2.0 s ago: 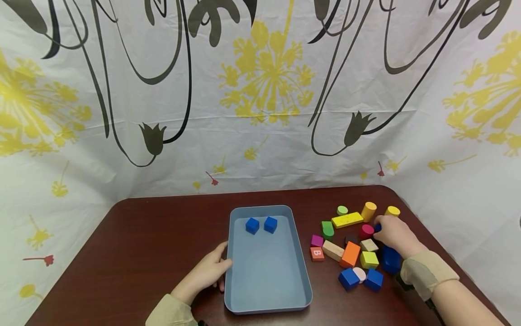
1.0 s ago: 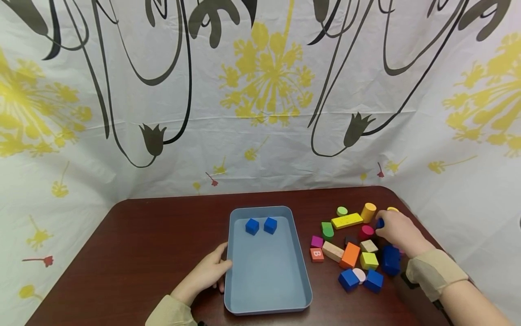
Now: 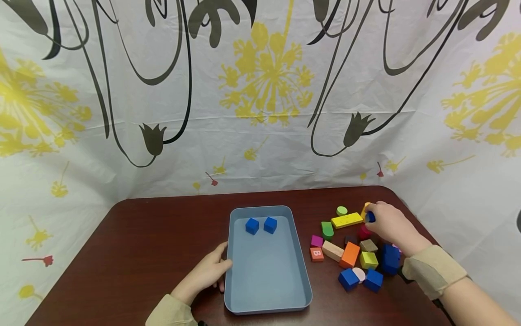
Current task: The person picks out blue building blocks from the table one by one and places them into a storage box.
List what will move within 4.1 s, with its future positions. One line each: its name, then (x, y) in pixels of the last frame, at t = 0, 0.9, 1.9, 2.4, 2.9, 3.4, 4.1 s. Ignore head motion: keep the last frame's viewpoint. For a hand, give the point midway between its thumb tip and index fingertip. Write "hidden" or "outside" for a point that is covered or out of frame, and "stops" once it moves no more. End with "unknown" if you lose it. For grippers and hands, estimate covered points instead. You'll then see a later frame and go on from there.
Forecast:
blue cube block: (371, 216) (351, 209) (317, 204) (298, 206) (280, 212) (271, 219) (264, 232)
right hand: (369, 220) (350, 210) (315, 204) (296, 207) (278, 214) (269, 221) (262, 233)

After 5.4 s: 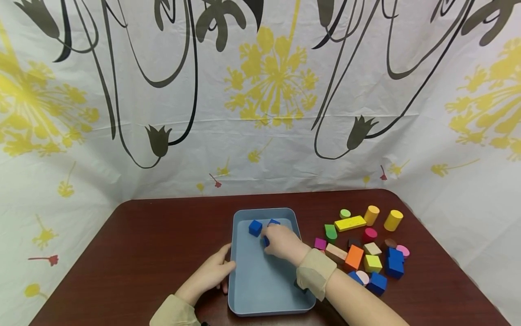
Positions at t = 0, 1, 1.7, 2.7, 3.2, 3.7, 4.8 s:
right hand: (267, 243) (264, 240) (283, 232) (325, 233) (334, 242) (339, 256) (346, 283)

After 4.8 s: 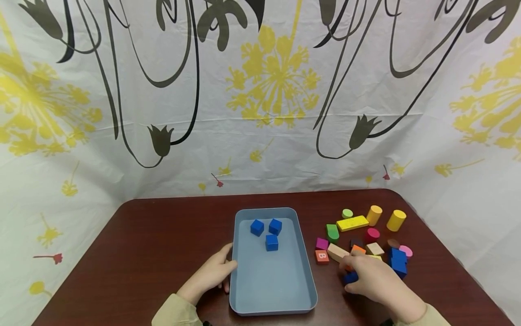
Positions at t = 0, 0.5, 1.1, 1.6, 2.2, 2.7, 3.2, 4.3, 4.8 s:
blue cube block: (352, 280) (351, 281) (350, 280) (344, 264) (326, 242) (313, 232) (286, 223) (255, 232) (251, 238)
right hand: (348, 283) (350, 286) (349, 284) (341, 268) (324, 245) (308, 235) (282, 226) (253, 233) (250, 240)

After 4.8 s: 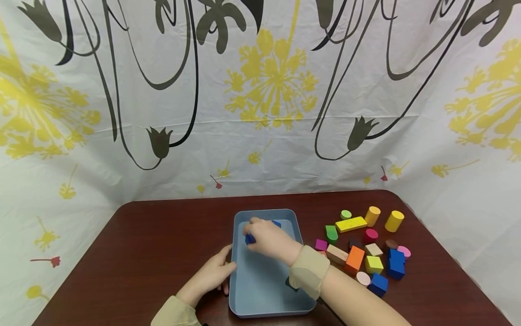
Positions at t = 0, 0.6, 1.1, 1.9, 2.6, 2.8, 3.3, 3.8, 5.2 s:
right hand: (249, 242) (250, 247) (250, 249) (249, 249) (249, 245) (251, 243) (273, 236) (297, 230) (369, 228)

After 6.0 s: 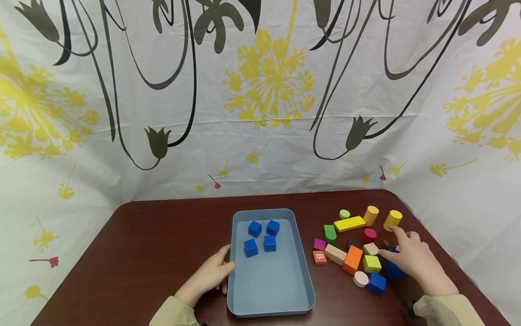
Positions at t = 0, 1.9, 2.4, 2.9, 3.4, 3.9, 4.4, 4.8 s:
blue cube block: (392, 254) (393, 254) (393, 251) (391, 242) (379, 235) (353, 227) (319, 222) (304, 221)
right hand: (389, 239) (395, 255) (394, 251) (391, 242) (379, 236) (353, 227) (320, 221) (303, 221)

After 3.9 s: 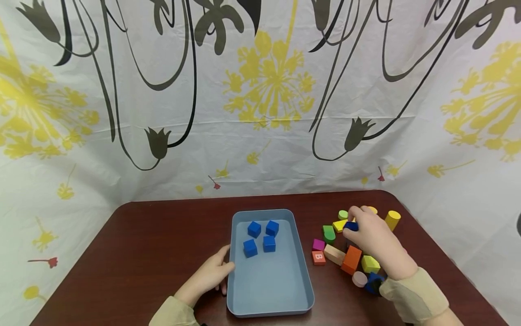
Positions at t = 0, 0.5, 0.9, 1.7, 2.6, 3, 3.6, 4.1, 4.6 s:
blue cube block: (352, 227) (318, 222) (303, 221) (287, 219) (281, 227) (279, 231) stops
right hand: (352, 227) (319, 222) (302, 222) (286, 220) (282, 229) (281, 233) stops

